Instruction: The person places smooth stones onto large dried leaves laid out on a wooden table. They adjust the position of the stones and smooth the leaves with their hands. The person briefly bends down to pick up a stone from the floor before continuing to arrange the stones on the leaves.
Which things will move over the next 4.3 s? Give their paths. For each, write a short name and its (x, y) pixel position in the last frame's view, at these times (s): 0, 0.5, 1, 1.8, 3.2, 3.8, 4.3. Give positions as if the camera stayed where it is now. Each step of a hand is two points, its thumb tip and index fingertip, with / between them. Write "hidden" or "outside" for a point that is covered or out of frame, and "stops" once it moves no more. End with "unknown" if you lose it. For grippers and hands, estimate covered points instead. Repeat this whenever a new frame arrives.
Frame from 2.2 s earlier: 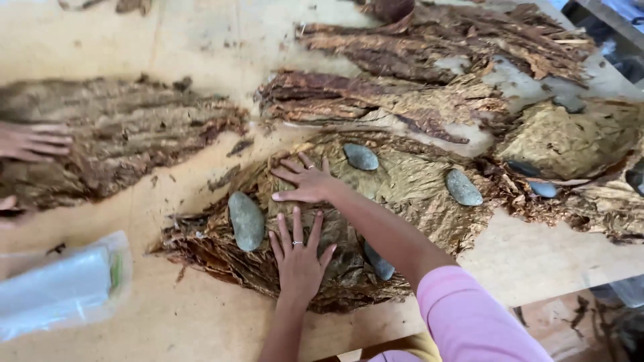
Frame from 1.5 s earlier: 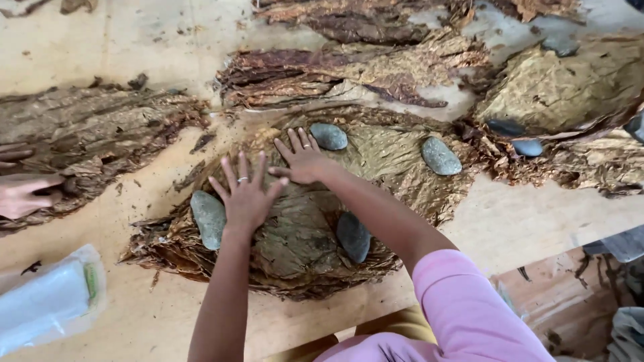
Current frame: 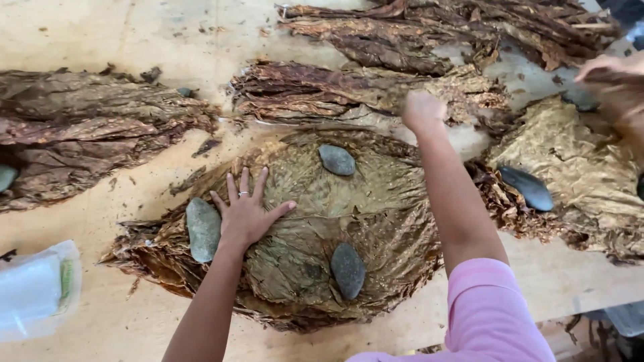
large dried brown leaf: (372, 86) (372, 90) (377, 28) (427, 185) (371, 224) (370, 225) (352, 218)
left hand: (295, 204)/(267, 170) (296, 200)/(268, 167) (297, 202)/(270, 167) (344, 229)/(339, 196) (324, 218)/(316, 213) (342, 258)/(338, 266) (307, 234)/(311, 224)
right hand: (413, 111)/(412, 109) (357, 88)/(354, 79) (391, 14)/outside (437, 196)/(451, 185) (391, 287)/(395, 292) (406, 270)/(393, 251) (369, 270)/(372, 261)

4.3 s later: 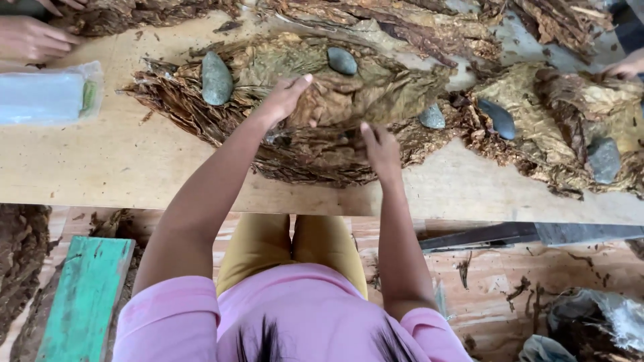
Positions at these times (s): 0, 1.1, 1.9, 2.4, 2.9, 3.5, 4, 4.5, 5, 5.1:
long gray-green stone: (216, 77) (216, 77) (216, 77) (216, 77) (216, 77) (215, 76) outside (198, 65) (191, 54) (191, 51)
large dried brown leaf: (347, 101) (311, 96) (315, 97) (312, 95) (314, 98) (323, 104) (343, 89) (322, 81) (321, 78) (323, 75)
left hand: (311, 82)/(314, 86) (275, 122)/(269, 122) (259, 125)/(247, 114) (231, 118)/(233, 110) (241, 105)/(224, 86) (247, 99)/(244, 97) (227, 64)/(228, 60) (193, 66)/(192, 67) (191, 71)/(189, 67) (189, 70)/(188, 66)
right hand: (354, 125)/(357, 130) (314, 74)/(326, 79) (259, 123)/(260, 107) (251, 155)/(259, 95) (259, 158)/(259, 97) (200, 80)/(219, 63) outside (197, 62)/(212, 48) (199, 70)/(209, 50) (198, 65)/(208, 46)

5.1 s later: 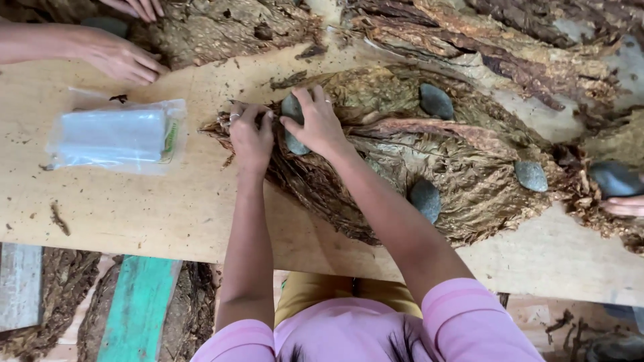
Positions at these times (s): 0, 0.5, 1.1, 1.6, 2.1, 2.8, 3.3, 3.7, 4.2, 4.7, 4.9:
long gray-green stone: (293, 125) (284, 101) (303, 135) stops
large dried brown leaf: (418, 131) (417, 121) (441, 124) (428, 127) (428, 128) (435, 126) (425, 137) (425, 134) (421, 127) (430, 115) (426, 126)
left hand: (268, 114)/(268, 111) (263, 108)/(260, 104) (300, 160)/(318, 137) (316, 163)/(314, 150) (313, 191)/(313, 190) (370, 169)/(365, 137) (364, 168)/(361, 147) (364, 167)/(362, 147) (372, 140)/(357, 144) (377, 134)/(373, 98) (380, 130)/(369, 99)
right hand: (284, 118)/(295, 94) (282, 113)/(287, 88) (350, 95)/(338, 76) (332, 146)/(329, 144) (355, 196)/(343, 195) (353, 216)/(354, 208) (375, 125)/(374, 122) (386, 112)/(383, 112) (370, 62)/(372, 64) (361, 64)/(362, 61) (359, 70)/(361, 52)

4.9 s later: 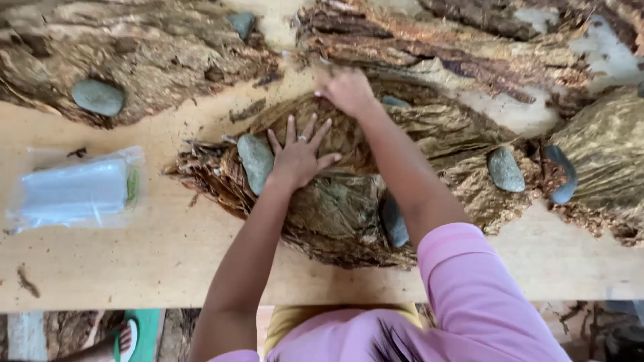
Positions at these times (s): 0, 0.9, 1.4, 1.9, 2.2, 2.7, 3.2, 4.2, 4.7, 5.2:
small blue-gray oval stone: (395, 102) (395, 102) (395, 102) (395, 102) (395, 102) (395, 102) (396, 109) (368, 167) (371, 166) (407, 150)
large dried brown leaf: (397, 136) (398, 157) (397, 154) (397, 154) (397, 154) (404, 159) (386, 157) (396, 144) (385, 139) (391, 143)
left hand: (341, 152)/(329, 120) (342, 144)/(330, 133) (340, 149)/(330, 133) (345, 157)/(333, 132) (357, 167)/(333, 128) (356, 160)/(321, 125) (359, 166)/(326, 125) (370, 115)/(364, 113) (362, 65)/(361, 68) (408, 103)/(400, 99)
right hand: (319, 89)/(319, 71) (375, 209)/(374, 206) (309, 233)/(297, 223) (311, 271)/(308, 248) (414, 212)/(416, 195) (431, 218)/(431, 212) (393, 120)/(407, 107) (358, 186)/(375, 152) (361, 186)/(378, 151) (391, 166)/(415, 133)

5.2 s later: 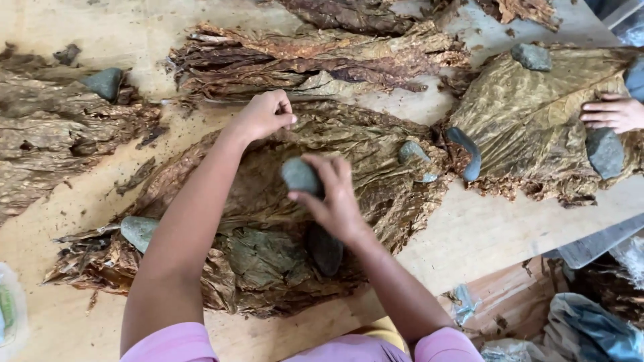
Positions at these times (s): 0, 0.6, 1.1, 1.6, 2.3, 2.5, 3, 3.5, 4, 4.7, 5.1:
small blue-gray oval stone: (301, 177) (336, 160) (336, 161) (335, 161) (337, 161) (337, 161) (338, 162) (351, 142) (255, 127) (264, 134) (264, 134)
large dried brown leaf: (297, 166) (297, 176) (293, 179) (296, 174) (296, 168) (294, 168) (294, 164) (290, 161) (283, 160) (294, 174) (311, 178)
left hand: (296, 125)/(288, 123) (281, 101)/(283, 98) (316, 132)/(304, 131) (319, 125)/(312, 125) (301, 110)/(294, 108) (277, 110)/(270, 110) (236, 129)/(231, 126) (235, 107)/(231, 106) (229, 105)/(226, 107) (284, 204)/(291, 187) (291, 188)/(289, 189)
right hand: (289, 197)/(304, 158) (327, 174)/(348, 143) (329, 179)/(349, 144) (328, 179)/(349, 145) (329, 178)/(351, 145) (328, 176)/(350, 144) (329, 175)/(351, 144) (341, 152)/(362, 130) (251, 140)/(266, 122) (336, 214)/(333, 176) (360, 174)/(356, 172)

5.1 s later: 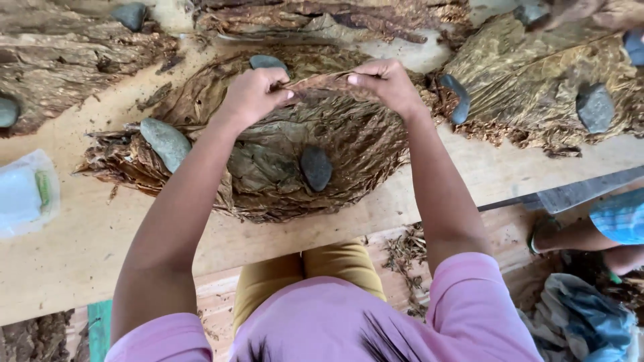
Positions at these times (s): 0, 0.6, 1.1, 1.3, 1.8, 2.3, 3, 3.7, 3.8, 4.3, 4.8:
large dried brown leaf: (307, 88) (315, 109) (320, 107) (316, 107) (321, 105) (311, 107) (305, 115) (315, 104) stops
left hand: (288, 96)/(286, 97) (338, 150)/(342, 152) (335, 155)/(341, 159) (337, 157)/(340, 161) (342, 158)/(345, 156) (353, 169)/(363, 159) (347, 172)/(376, 162) (340, 173)/(348, 167) (339, 174)/(349, 169) (346, 183)/(345, 184) (344, 162)/(339, 158)
right hand: (349, 80)/(346, 79) (372, 169)/(369, 171) (393, 170)/(401, 159) (432, 146)/(413, 147) (435, 116)/(435, 116) (456, 100)/(421, 109) (372, 111)/(400, 111) (401, 52)/(411, 57) (399, 52)/(411, 58) (388, 74)/(397, 76) (404, 66)/(409, 61)

